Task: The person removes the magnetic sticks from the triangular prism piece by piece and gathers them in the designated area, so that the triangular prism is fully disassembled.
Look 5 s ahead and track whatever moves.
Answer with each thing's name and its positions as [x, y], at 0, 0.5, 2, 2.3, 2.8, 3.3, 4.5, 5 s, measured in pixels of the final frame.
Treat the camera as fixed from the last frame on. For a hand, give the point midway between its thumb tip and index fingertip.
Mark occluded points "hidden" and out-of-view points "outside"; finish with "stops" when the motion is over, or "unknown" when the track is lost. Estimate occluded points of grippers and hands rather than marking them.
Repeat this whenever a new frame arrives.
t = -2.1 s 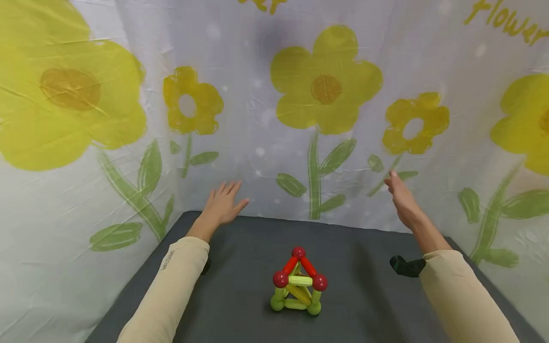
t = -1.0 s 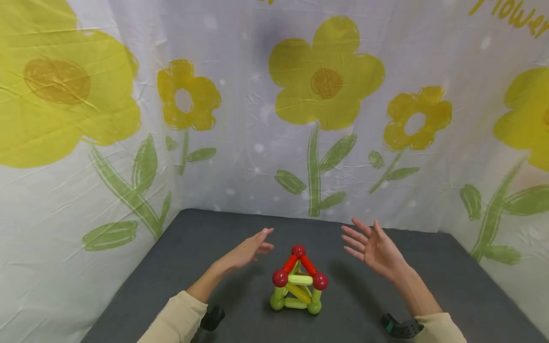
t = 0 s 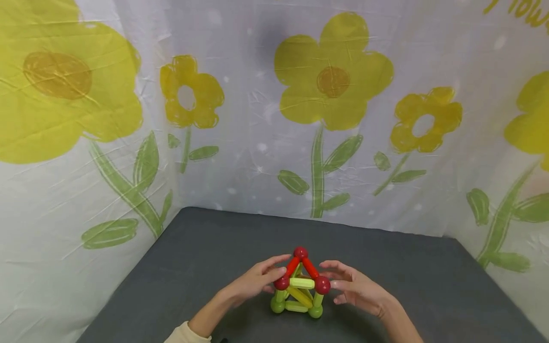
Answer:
red magnetic ball: [323, 285] [318, 275] [318, 279] [318, 280] [319, 279] [319, 284] [321, 282] [328, 276]

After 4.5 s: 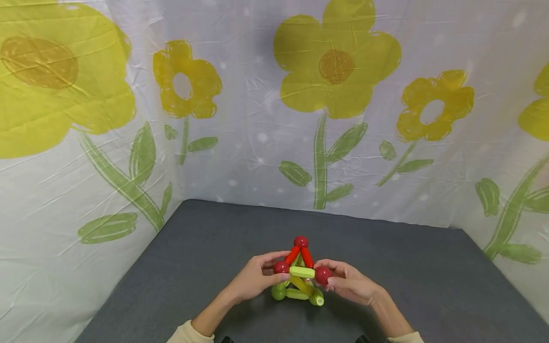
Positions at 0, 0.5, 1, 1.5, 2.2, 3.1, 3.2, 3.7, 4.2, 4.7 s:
red magnetic ball: [323, 275] [331, 270] [340, 246] [349, 237] [352, 231] stops
right hand: [313, 270] [321, 266] [334, 242] [342, 233] [345, 226] [344, 224] [346, 224] [355, 223] [342, 223] [319, 233]

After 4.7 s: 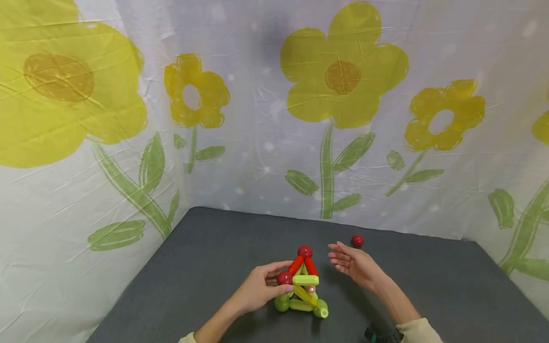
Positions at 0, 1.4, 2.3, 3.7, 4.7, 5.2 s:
red magnetic stick: [311, 267] [313, 269] [332, 267] [364, 253] stops
right hand: [326, 243] [300, 261] [322, 258] [362, 250] [373, 249] [352, 248]

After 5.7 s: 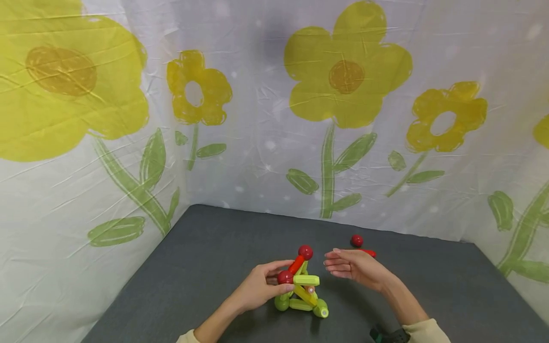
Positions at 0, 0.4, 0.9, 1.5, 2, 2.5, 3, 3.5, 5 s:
light green magnetic stick: [306, 280] [306, 280] [306, 280] [305, 280] [305, 280] [323, 261] [343, 261] [359, 260] [368, 258]
right hand: [322, 252] [306, 259] [294, 272] [291, 280] [293, 281] [309, 252] [329, 248] [353, 251] [366, 256]

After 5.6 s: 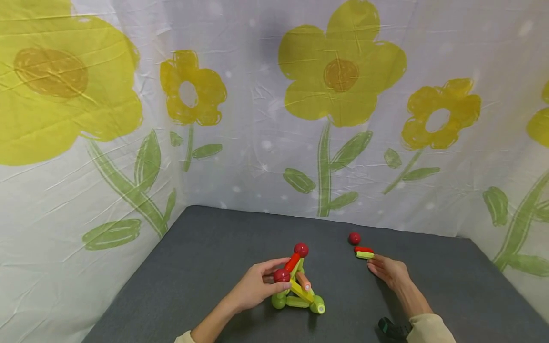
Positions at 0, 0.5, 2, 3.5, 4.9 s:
light green magnetic stick: [320, 308] [320, 308] [320, 308] [325, 289] [346, 268]
right hand: [368, 255] [371, 255] [320, 275] [315, 279] [335, 261]

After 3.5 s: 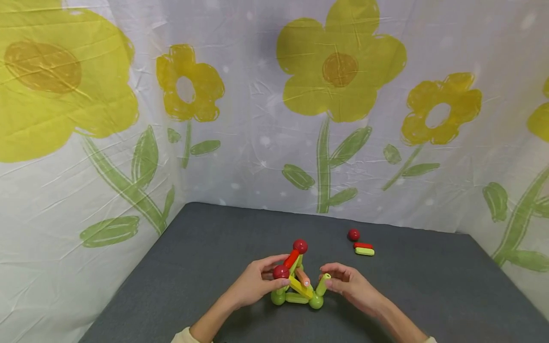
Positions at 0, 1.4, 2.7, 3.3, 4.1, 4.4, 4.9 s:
light green magnetic stick: [323, 285] [345, 264] [366, 257] stops
right hand: [314, 275] [334, 257] [363, 253] [365, 256] [367, 256] [364, 252] [350, 248]

